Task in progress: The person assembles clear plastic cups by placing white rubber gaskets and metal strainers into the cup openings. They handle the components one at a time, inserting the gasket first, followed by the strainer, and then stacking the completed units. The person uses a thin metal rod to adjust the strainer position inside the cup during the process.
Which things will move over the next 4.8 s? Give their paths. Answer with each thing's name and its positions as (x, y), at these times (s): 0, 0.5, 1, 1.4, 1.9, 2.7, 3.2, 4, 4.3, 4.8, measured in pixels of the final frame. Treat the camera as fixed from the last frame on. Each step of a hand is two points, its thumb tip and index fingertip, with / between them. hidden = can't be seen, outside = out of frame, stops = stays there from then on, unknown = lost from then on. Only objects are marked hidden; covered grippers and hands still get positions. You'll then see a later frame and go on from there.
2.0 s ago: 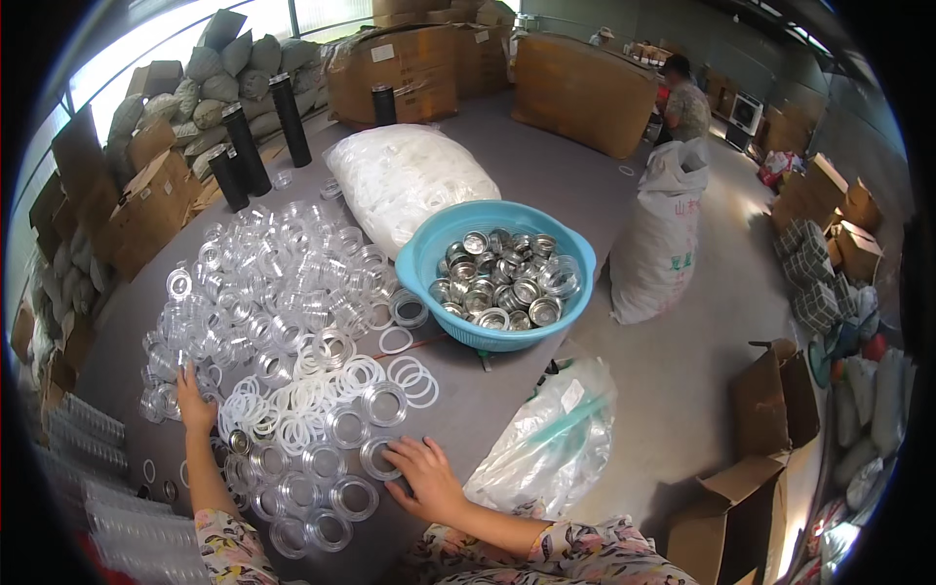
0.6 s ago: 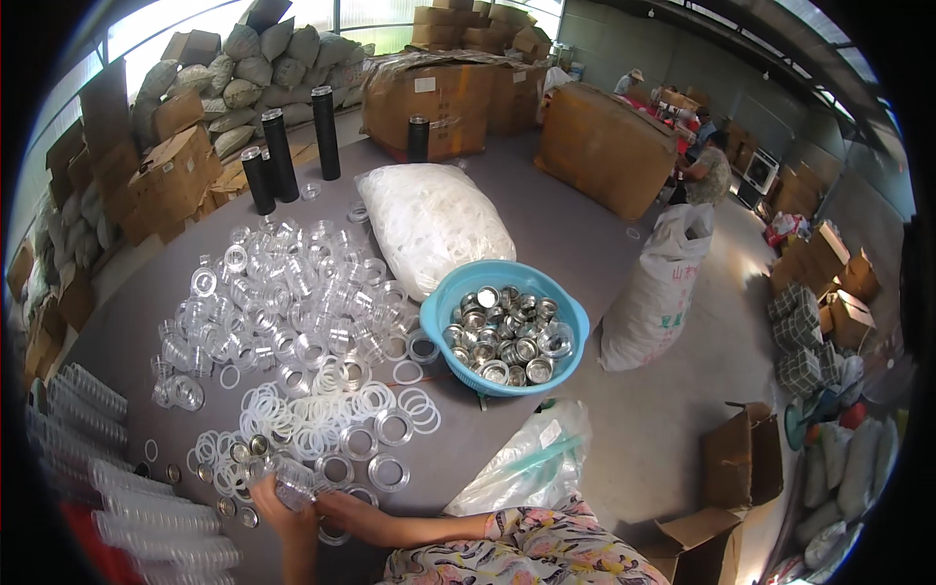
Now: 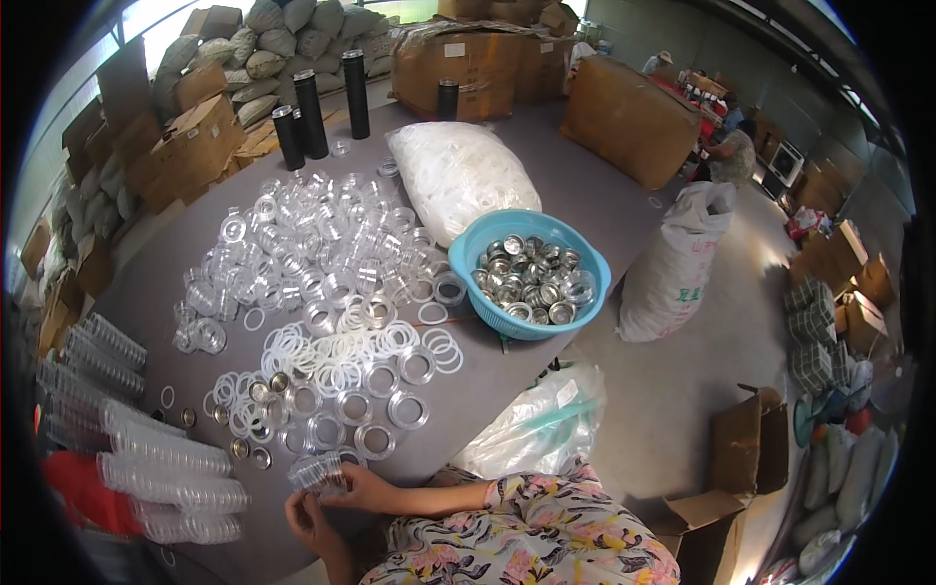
clear plastic cup ring: (300, 475) (305, 495) (314, 501) (320, 509) (308, 512) (294, 523) (277, 490) stops
clear plastic cup ring: (314, 472) (319, 485) (327, 493) (332, 499) (322, 503) (334, 501) (335, 499) (310, 518) (300, 519) (302, 518)
clear plastic cup ring: (331, 469) (334, 476) (340, 485) (345, 491) (339, 495) (355, 486) (357, 485) (343, 500) stops
left hand: (309, 498)/(306, 495) (314, 512)/(314, 517) (309, 512)/(311, 511) (307, 510)/(315, 514) (309, 519)/(313, 510) (276, 523)/(259, 515) (313, 506)/(278, 488) (328, 532)/(302, 515) (356, 534)/(338, 512) (355, 525)/(316, 506)
right hand: (325, 501)/(319, 477) (327, 517)/(322, 482) (327, 521)/(328, 493) (333, 524)/(333, 503) (331, 524)/(328, 503) (341, 513)/(342, 503) (345, 506)/(345, 501) (343, 514)/(349, 515) (351, 526)/(359, 523) (367, 497)/(354, 465)

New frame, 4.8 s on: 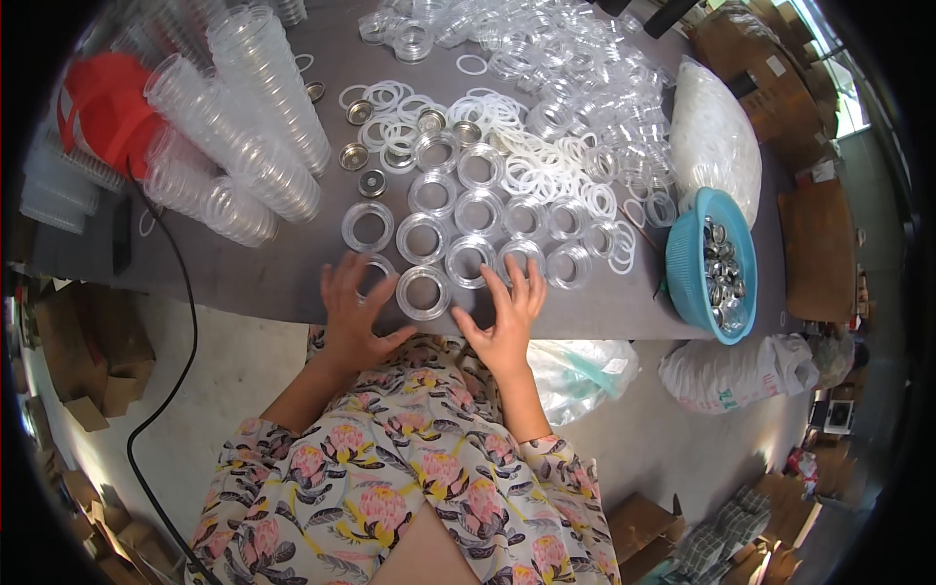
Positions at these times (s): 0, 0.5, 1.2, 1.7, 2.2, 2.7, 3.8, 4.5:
clear plastic cup ring: (367, 227) (398, 182) stops
clear plastic cup ring: (371, 278) (399, 239) (353, 214) stops
clear plastic cup ring: (423, 292) (443, 261) (398, 234) stops
clear plastic cup ring: hidden hidden hidden (388, 48) (414, 236) (377, 304) (447, 262) (447, 262)
clear plastic cup ring: hidden hidden hidden (416, 54) (486, 245) (429, 335) (424, 314) (363, 272)
clear plastic cup ring: (421, 238) (439, 212) stops
left hand: (409, 325)/(396, 277) (425, 288)/(419, 221) (399, 46)/(373, 52) (397, 49)/(390, 52) (429, 234)/(421, 206) (379, 300)/(375, 271) (392, 308)/(387, 265) (377, 304)/(365, 263)
right hand: (455, 308)/(482, 269) (456, 287)/(494, 240) (493, 296)/(521, 270) (487, 308)/(508, 281) (454, 263)/(448, 223) (416, 317)/(394, 298) (456, 301)/(414, 291) (534, 189)/(542, 171)

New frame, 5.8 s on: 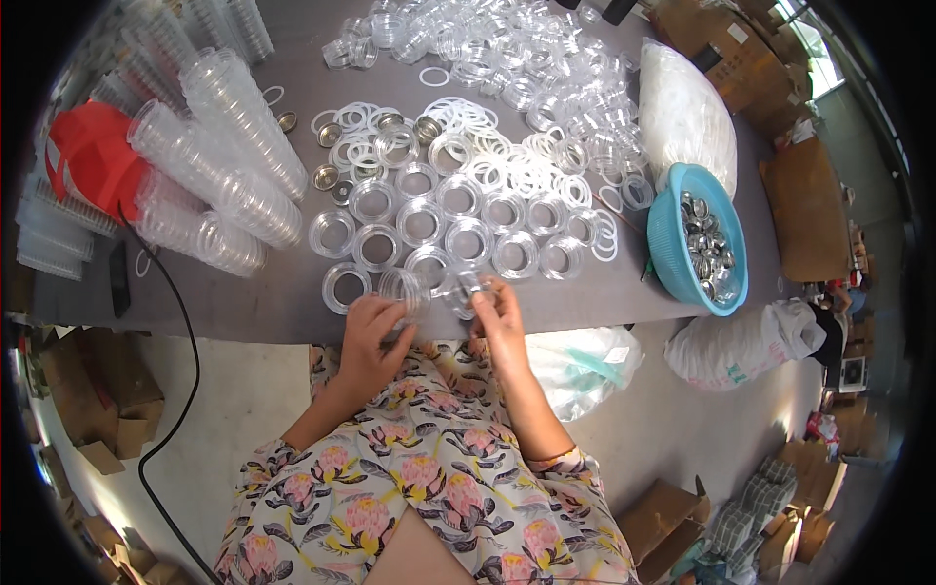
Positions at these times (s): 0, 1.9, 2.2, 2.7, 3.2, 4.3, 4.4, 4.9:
clear plastic cup ring: (468, 294) (491, 306) stops
bunch of white rubber gaskets: (515, 171) (554, 130) (449, 205) (425, 235) (425, 251) (434, 281) (432, 282) (405, 291)
left hand: (407, 329)/(408, 308) (391, 331)/(366, 288) (406, 287)/(360, 228) (421, 231)/(412, 204) (411, 238)/(404, 221) (337, 304)/(341, 294) (333, 303)/(338, 295) (362, 280)/(364, 270)
right hand: (466, 298)/(475, 279) (564, 129)/(575, 124) (461, 192)/(462, 173) (438, 244)/(421, 227) (430, 241)/(426, 228) (450, 260)/(437, 255) (446, 260)/(435, 254) (408, 284)/(403, 268)

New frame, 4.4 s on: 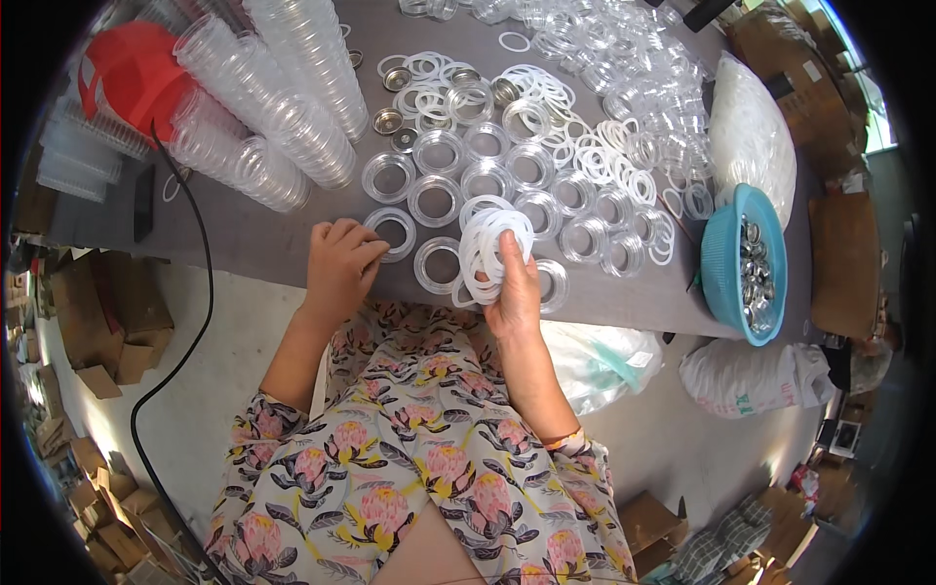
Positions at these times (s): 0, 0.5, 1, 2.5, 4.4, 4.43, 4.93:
bunch of white rubber gaskets: (493, 250) (464, 255) (486, 249) (483, 253) (521, 242) stops
white rubber gasket: hidden hidden (408, 202) (392, 177) stops
white rubber gasket: hidden hidden hidden hidden (481, 254) (477, 250) (443, 151)
left hand: (376, 255)/(383, 247) (416, 235)/(419, 225) (383, 214)/(382, 209) (413, 194)/(413, 186) (463, 247)/(462, 231) (460, 242)/(460, 226) (426, 139)/(423, 134)
right hand: (509, 230)/(496, 221) (464, 248)/(460, 230) (492, 234)/(485, 225) (491, 237)/(483, 229) (538, 232)/(520, 221) (537, 232)/(518, 220) (546, 235)/(530, 222)

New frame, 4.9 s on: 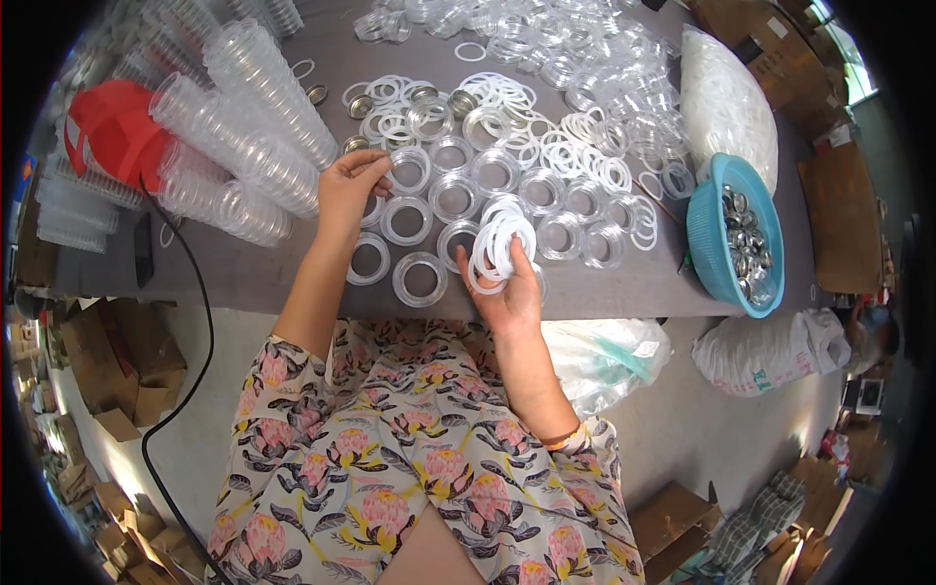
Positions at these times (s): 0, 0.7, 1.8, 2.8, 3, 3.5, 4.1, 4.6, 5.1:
bunch of white rubber gaskets: (502, 244) (499, 247) (515, 248) (505, 252) (496, 256) (564, 255) (550, 257) (520, 258) (530, 259)
white rubber gasket: hidden hidden hidden hidden (498, 245) (512, 220) stops
white rubber gasket: hidden hidden hidden hidden hidden hidden hidden (527, 249) (464, 245)
left hand: (389, 161)/(387, 157) (400, 165)/(391, 158) (437, 190)/(434, 186) (498, 248)/(499, 228) (496, 240)/(491, 228) (505, 219)/(507, 215) (523, 249)/(530, 237) (508, 251)/(511, 238) (458, 273)/(462, 267)
right hand: (519, 236)/(503, 226) (516, 237)/(499, 226) (535, 241)/(521, 233) (518, 243)/(507, 236) (528, 242)/(503, 232) (595, 255)/(576, 239) (584, 254)/(562, 238) (561, 246)/(531, 234) (557, 250)/(539, 238)

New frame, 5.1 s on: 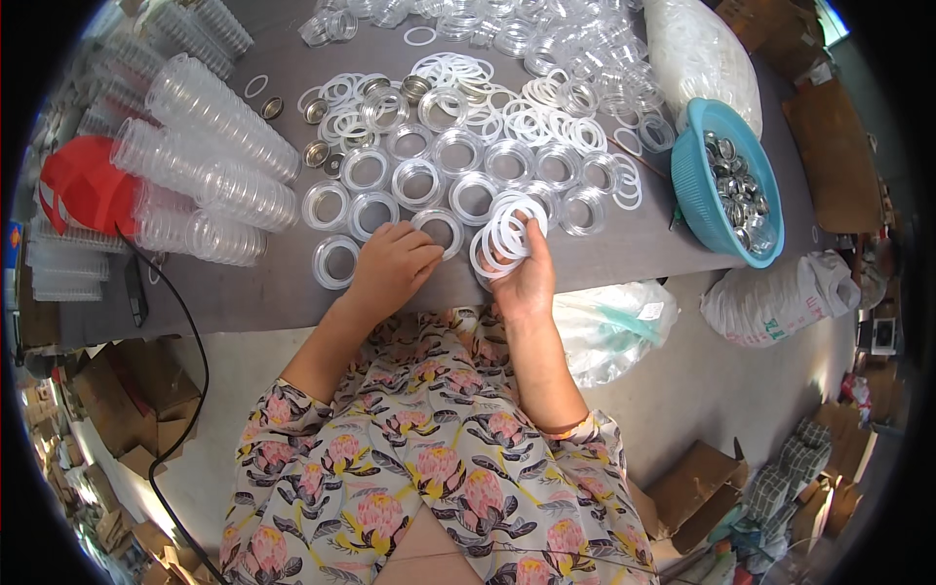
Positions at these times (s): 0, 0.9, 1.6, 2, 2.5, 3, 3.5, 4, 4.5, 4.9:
white rubber gasket: hidden hidden hidden hidden (527, 210) (399, 133) (407, 131) (441, 113) stops
left hand: (434, 262)/(436, 255) (456, 139)/(459, 128) (442, 139)/(436, 135) (441, 146)/(437, 138) (519, 198)/(514, 192) (396, 133)/(396, 130) (398, 146)/(398, 140) (442, 124)/(440, 121) (443, 101)/(437, 101) (436, 120)/(430, 114)
right hand: (534, 222)/(514, 213) (537, 224)/(517, 213) (541, 225)/(525, 214) (539, 223)/(525, 212) (534, 219)/(517, 217) (539, 213)/(517, 211) (545, 211)/(522, 209) (557, 215)/(533, 213) stops

